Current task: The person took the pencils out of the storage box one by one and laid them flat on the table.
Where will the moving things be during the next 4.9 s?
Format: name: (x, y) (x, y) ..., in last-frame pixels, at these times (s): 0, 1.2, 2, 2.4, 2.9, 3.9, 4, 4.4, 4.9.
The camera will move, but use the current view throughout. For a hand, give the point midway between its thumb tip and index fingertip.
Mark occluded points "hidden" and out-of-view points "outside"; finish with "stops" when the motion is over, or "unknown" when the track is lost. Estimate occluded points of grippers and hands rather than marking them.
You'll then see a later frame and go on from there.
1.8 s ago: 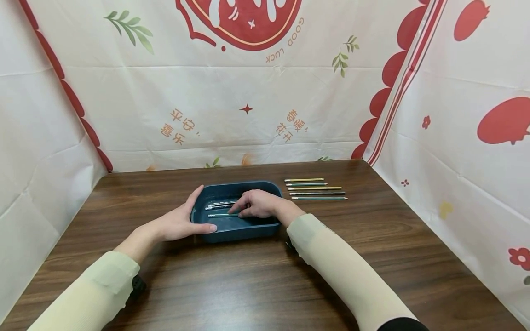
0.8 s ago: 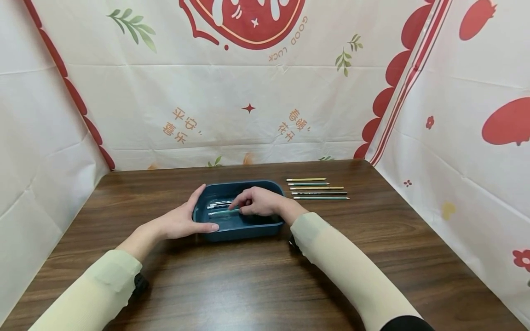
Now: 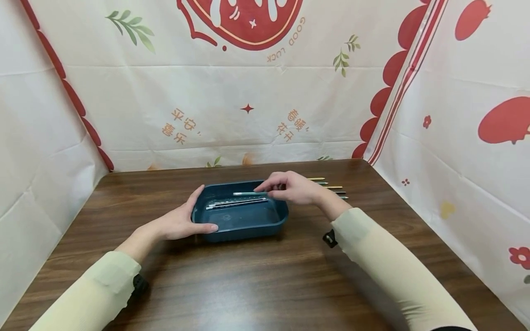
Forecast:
green pencil: (263, 193) (328, 202) stops
right hand: (271, 192) (332, 204) (326, 203) (326, 203) (324, 199) (260, 194) (255, 196) (246, 199) (245, 207)

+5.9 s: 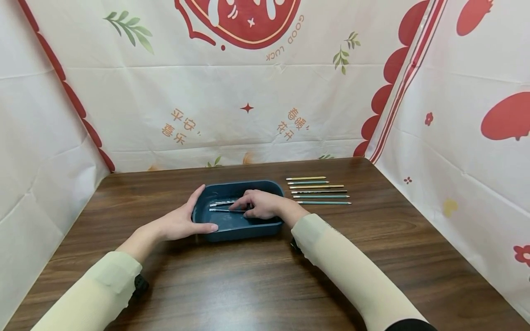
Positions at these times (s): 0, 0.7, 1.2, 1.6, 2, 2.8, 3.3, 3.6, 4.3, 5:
dark blue pencil: (239, 211) (240, 214) (240, 211) (241, 202) (245, 191) (306, 198) (332, 208) stops
right hand: (245, 213) (247, 212) (244, 210) (242, 205) (252, 192) (312, 198) (336, 208) (335, 211) stops

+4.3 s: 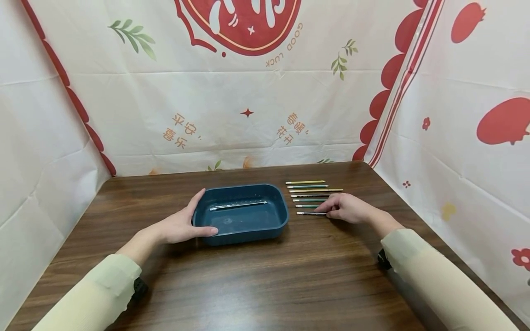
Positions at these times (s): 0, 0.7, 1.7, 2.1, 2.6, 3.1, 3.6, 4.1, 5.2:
black pencil: (238, 206) (238, 206) (238, 206) (238, 206) (238, 206) (238, 206) (238, 205) (241, 211) (242, 217)
right hand: (330, 214) (330, 214) (318, 201) (286, 194) (255, 197) (248, 203) (246, 210) (245, 213) (245, 216)

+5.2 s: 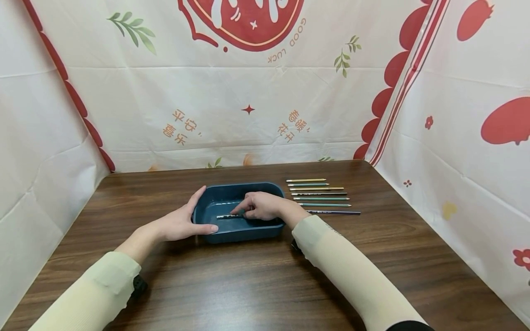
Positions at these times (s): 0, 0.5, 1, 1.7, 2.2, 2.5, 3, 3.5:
black pencil: (244, 216) (244, 212) (242, 205) (273, 201) (319, 206) (333, 217) (334, 220) (332, 222)
right hand: (246, 214) (245, 212) (243, 205) (274, 202) (318, 208) (332, 217) (334, 220) (332, 222)

